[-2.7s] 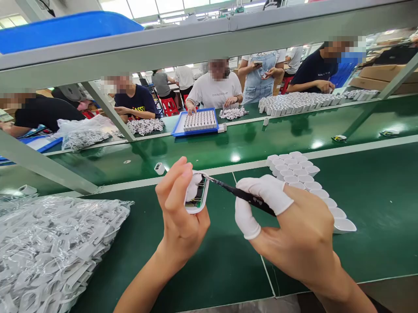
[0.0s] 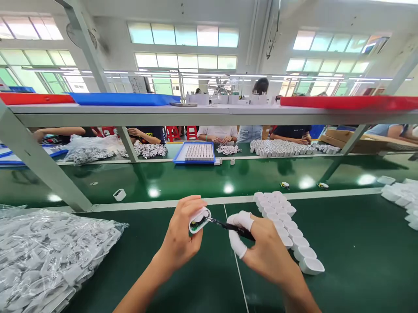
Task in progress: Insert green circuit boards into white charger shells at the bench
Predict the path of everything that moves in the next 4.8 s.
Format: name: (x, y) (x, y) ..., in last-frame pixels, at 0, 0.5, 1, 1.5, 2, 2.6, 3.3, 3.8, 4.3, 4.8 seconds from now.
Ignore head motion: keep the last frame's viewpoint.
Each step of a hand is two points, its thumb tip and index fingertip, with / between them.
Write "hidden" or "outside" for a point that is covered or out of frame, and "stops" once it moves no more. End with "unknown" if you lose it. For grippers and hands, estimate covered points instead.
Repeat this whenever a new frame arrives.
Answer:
white charger shell with circuit board: (199, 220) (201, 216) (194, 208) (182, 240) (164, 280) (189, 217) (198, 206) (202, 187) (157, 196) (157, 196)
black tweezers: (231, 227) (231, 223) (230, 212) hidden hidden hidden hidden (208, 249) stops
white charger shell: (312, 266) (312, 266) (312, 266) (312, 266) (312, 266) (312, 266) (312, 266) (312, 266) (303, 256) (230, 283)
left hand: (195, 219)/(206, 207) (197, 219)/(210, 204) (194, 214)/(199, 195) (195, 234)/(196, 206) (196, 244)/(198, 217) (198, 222)/(198, 202) (197, 220)/(202, 195) (168, 212)/(172, 197) (188, 237)/(194, 215) (228, 303)/(232, 254)
right hand: (238, 229)/(228, 227) (232, 223)/(224, 226) (232, 213)/(225, 215) (219, 241)/(212, 223) (201, 246)/(189, 238) (205, 219)/(199, 209) (206, 215)/(199, 202) (203, 188)/(206, 184) (289, 257)/(296, 256) (242, 276)/(241, 284)

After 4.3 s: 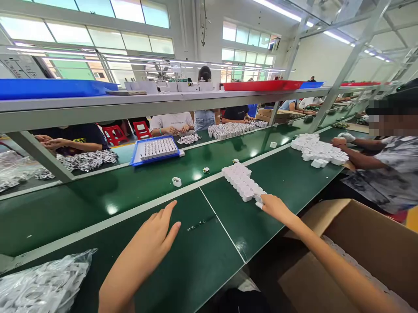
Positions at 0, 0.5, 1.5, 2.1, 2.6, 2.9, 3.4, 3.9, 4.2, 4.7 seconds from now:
white charger shell: (260, 198) (219, 236) (155, 227) (158, 223) (186, 199) (195, 195) (179, 195) (183, 197) stops
green circuit board: (206, 170) (206, 170) (194, 201) (196, 203) (179, 186) (195, 183) (191, 193) (188, 187) (188, 184) (188, 182)
left hand: (177, 220)/(175, 203) (222, 252)/(216, 220) (163, 226)/(161, 219) (168, 224)/(159, 216) (191, 196)/(187, 191) (204, 202)/(191, 180) (184, 208)/(176, 182) (188, 211)/(181, 185) stops
right hand: (253, 204)/(256, 201) (228, 230)/(228, 236) (198, 202)/(196, 198) (197, 206)/(194, 202) (187, 178)/(185, 176) (202, 179)/(196, 170) (203, 200)/(193, 187) (195, 212)/(188, 200) (192, 214)/(186, 201) (187, 215)/(185, 200)

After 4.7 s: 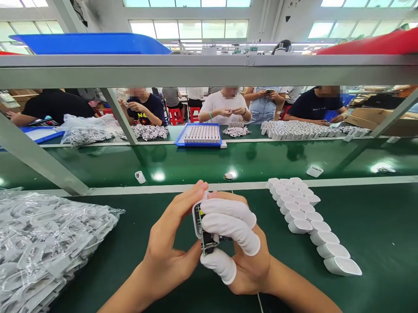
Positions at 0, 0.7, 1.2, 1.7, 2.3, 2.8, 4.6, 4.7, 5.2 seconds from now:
white charger shell: (201, 218) (208, 204) (205, 201) (204, 207) (214, 208) (175, 188) (164, 179) stops
green circuit board: (206, 231) (203, 207) (202, 202) (202, 208) (213, 212) hidden hidden hidden hidden
green circuit board: (229, 176) (229, 176) (229, 176) (229, 176) (229, 176) hidden (156, 181) (155, 183) (174, 189)
left hand: (206, 229)/(205, 191) (206, 215)/(201, 183) (199, 209)/(202, 182) (199, 212)/(203, 187) (206, 210)/(216, 195) (155, 181)/(177, 179) unknown
right hand: (198, 252)/(201, 230) (201, 218)/(205, 176) (199, 205)/(195, 178) (323, 194)/(332, 141) (217, 205)/(213, 218) (260, 181)/(244, 185) (152, 189)/(150, 189) (154, 182)/(151, 189) unknown

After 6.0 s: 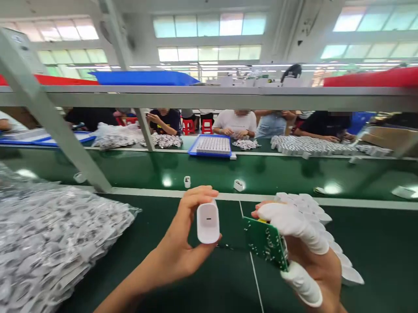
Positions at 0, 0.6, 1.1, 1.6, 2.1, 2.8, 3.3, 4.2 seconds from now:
white charger shell: (208, 222) (217, 226) (217, 222) (216, 226) (222, 210) (214, 212) (211, 217) (218, 215)
green circuit board: (266, 243) (228, 240) (226, 237) (223, 236) (220, 210) (213, 213) (210, 218) (217, 216)
left hand: (213, 232)/(212, 202) (224, 235)/(226, 203) (221, 230)/(227, 202) (220, 233)/(227, 205) (222, 215)/(222, 195) (223, 215)/(209, 203) (219, 216)/(207, 205) (219, 221)/(211, 203)
right hand: (286, 262)/(272, 227) (238, 261)/(231, 234) (232, 255)/(228, 231) (221, 250)/(225, 228) (218, 222)/(214, 190) (216, 221)/(215, 199) (213, 223)/(212, 206) (220, 218)/(218, 204)

